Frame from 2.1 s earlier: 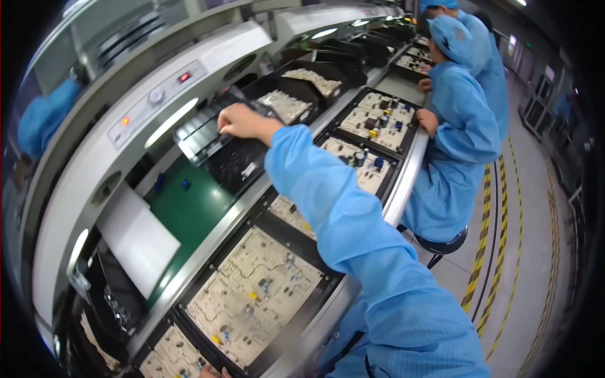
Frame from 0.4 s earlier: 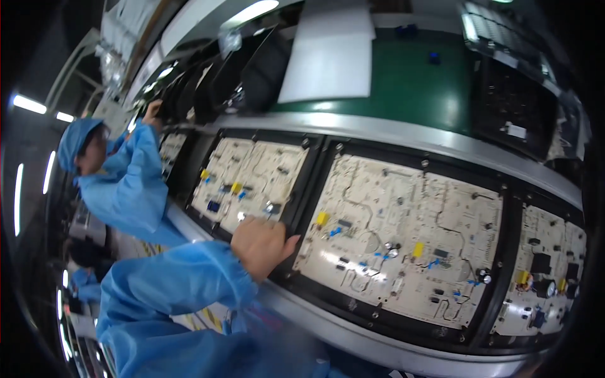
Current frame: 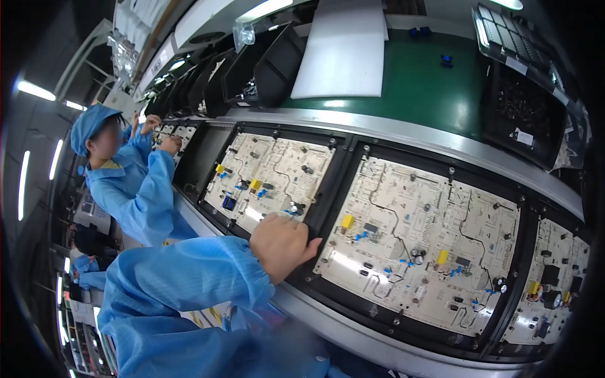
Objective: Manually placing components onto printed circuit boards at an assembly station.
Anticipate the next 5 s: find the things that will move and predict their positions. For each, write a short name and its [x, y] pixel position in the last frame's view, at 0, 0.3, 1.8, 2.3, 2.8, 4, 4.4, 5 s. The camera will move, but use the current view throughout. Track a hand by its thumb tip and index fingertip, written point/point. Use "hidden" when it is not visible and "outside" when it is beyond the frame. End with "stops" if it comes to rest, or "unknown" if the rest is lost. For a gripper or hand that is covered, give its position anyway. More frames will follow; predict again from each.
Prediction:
small black component: hidden hidden [489, 50] [261, 153] [282, 144] hidden hidden hidden
left hand: [319, 243]/[298, 241] [332, 249]/[306, 241] [221, 129]/[216, 130] [231, 68]/[230, 61] [272, 78]/[268, 73] [225, 56]/[225, 59] outside [156, 9]/[163, 23]

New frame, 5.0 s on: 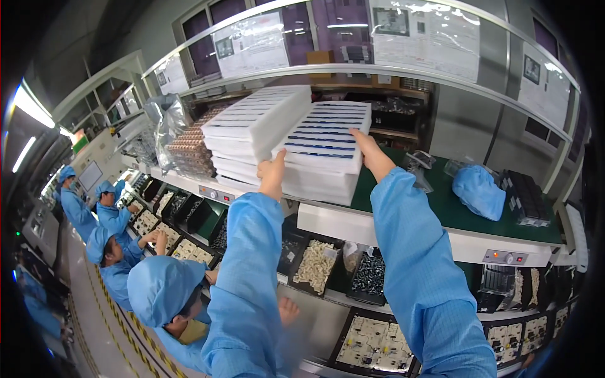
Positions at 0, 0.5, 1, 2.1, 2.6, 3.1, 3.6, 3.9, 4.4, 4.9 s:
left hand: [281, 150]/[268, 163] [281, 138]/[277, 145] [281, 133]/[276, 147] [284, 157]/[285, 158] [301, 174]/[291, 165] [304, 173]/[293, 164] [294, 161]/[286, 160] [292, 170]/[287, 166] [286, 131]/[288, 148] [300, 127]/[306, 138]
right hand: [350, 128]/[346, 133] [349, 130]/[344, 133] [356, 137]/[352, 136] [368, 143]/[362, 147] [323, 179]/[314, 145] [322, 167]/[316, 143] [323, 153]/[319, 134] [334, 159]/[336, 140] [361, 135]/[352, 143] [366, 140]/[355, 141]

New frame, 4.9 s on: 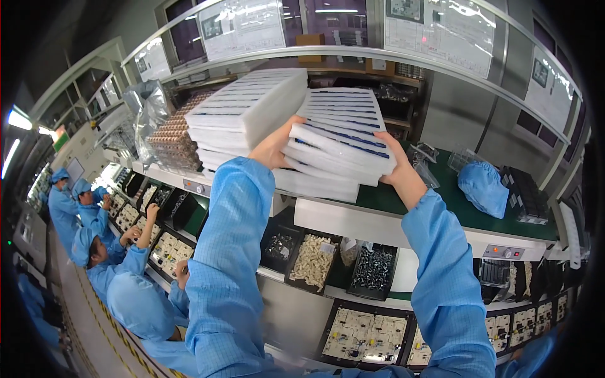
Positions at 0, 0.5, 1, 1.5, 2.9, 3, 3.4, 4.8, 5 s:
stack of white foam trays with blue parts: [339, 132] [342, 143] [338, 147] [334, 155] [484, 325] [478, 325] [439, 292] [414, 280] [416, 278]
left hand: [304, 116]/[308, 128] [295, 140]/[303, 146] [298, 167]/[270, 163] [268, 147]/[266, 142] [445, 340]/[427, 318] [438, 343]/[420, 322] [413, 326]/[394, 311] [380, 293]/[377, 294] [382, 289]/[381, 290]
right hand: [375, 132]/[362, 132] [383, 109]/[363, 113] [376, 103]/[359, 106] [388, 107]/[374, 106] [507, 340]/[502, 327] [498, 335]/[491, 324] [455, 275]/[444, 275] [431, 262]/[430, 260] [433, 255]/[433, 252]

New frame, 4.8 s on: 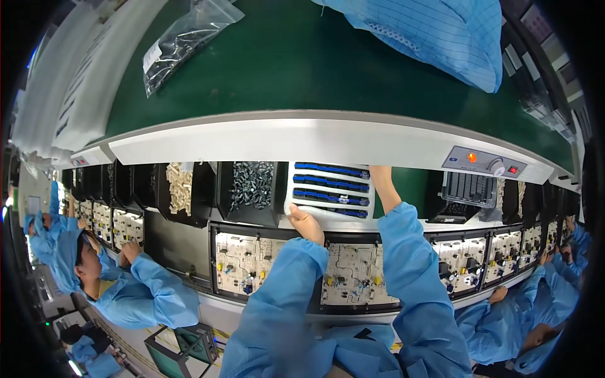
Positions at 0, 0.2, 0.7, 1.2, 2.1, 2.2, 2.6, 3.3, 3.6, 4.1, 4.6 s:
stack of white foam trays with blue parts: [330, 187] [330, 185] [346, 170] stops
small black component: hidden hidden hidden hidden hidden hidden [393, 261] [359, 250] [361, 248] hidden hidden
small dark capacitor: hidden hidden hidden hidden hidden hidden [260, 177] [300, 260] [310, 263] [306, 275] [303, 263]
left hand: [290, 204]/[293, 201] [292, 198]/[299, 194] [291, 239]/[287, 226] [246, 241]/[249, 233] [268, 174]/[264, 166] [271, 174]/[267, 167] [265, 180]/[259, 176] [295, 263]/[298, 252] [306, 268]/[310, 255] [302, 277]/[304, 267] [300, 268]/[301, 258]
right hand: [370, 148]/[370, 143] [371, 138]/[372, 133] [399, 235]/[399, 228] [395, 277]/[399, 273] [393, 262]/[394, 262] [398, 263]/[399, 262] [393, 263]/[398, 259] [362, 253]/[362, 248] [361, 249]/[364, 245] [351, 251]/[353, 249] [354, 249]/[357, 243]

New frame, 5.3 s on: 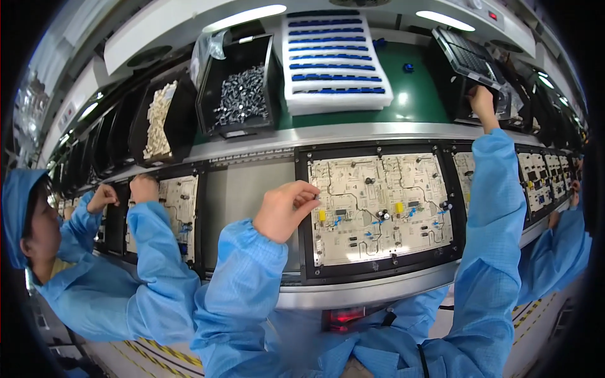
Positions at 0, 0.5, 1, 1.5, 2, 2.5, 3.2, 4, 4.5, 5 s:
small black component: hidden [466, 101] [456, 126] [458, 128] [455, 134] [437, 166] [424, 171] hidden hidden hidden
small dark capacitor: [318, 197] [364, 247] [366, 248] [361, 247] [366, 251] hidden hidden hidden hidden hidden
small dark capacitor: hidden hidden hidden hidden hidden hidden hidden hidden [289, 69] [303, 137]
blue and black block component: hidden hidden hidden hidden hidden hidden hidden [391, 91] [419, 115] [424, 234]
left hand: [317, 204]/[315, 192] [362, 255]/[364, 245] [361, 254]/[362, 245] [356, 255]/[359, 245] [362, 256]/[364, 246] [373, 121]/[369, 113] [347, 61]/[344, 51] [274, 96]/[264, 95] [283, 81]/[282, 69] [304, 143]/[300, 134]
right hand: [468, 96]/[470, 91] [472, 100]/[475, 99] [456, 127]/[460, 124] [457, 130]/[461, 127] [455, 137]/[459, 133] [438, 167]/[438, 162] [428, 173]/[425, 170] [394, 91]/[389, 84] [413, 123]/[412, 108] [417, 238]/[415, 224]

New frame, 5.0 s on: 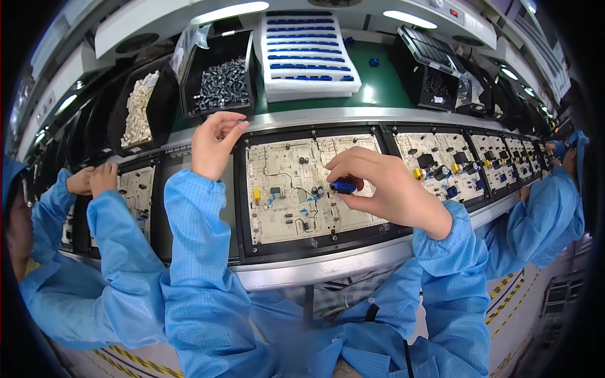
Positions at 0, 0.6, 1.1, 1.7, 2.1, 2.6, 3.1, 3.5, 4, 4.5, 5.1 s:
small dark capacitor: [245, 121] [242, 115] [242, 111] [247, 109] [251, 113] [302, 155] [356, 210] [370, 214] hidden hidden hidden
blue and black block component: [344, 185] [320, 214] [315, 215] [314, 213] [312, 219] stops
blue and black block component: hidden hidden hidden hidden hidden [341, 78] [385, 84] [397, 123] [396, 139] [390, 168] [393, 202]
left hand: [245, 125]/[242, 119] [240, 123]/[240, 113] [236, 117]/[238, 106] [242, 115]/[244, 104] [248, 121]/[249, 108] [298, 155]/[302, 142] [349, 213]/[354, 203] [368, 221]/[372, 210] [370, 221]/[378, 215] [247, 86]/[245, 80] [254, 86]/[246, 86]
right hand: [346, 198]/[337, 180] [337, 226]/[323, 207] [330, 224]/[318, 206] [328, 224]/[318, 204] [324, 229]/[316, 211] [346, 79]/[345, 73] [379, 86]/[386, 81] [394, 126]/[395, 118] [392, 146]/[391, 134] [388, 180]/[387, 161] [396, 212]/[393, 192]

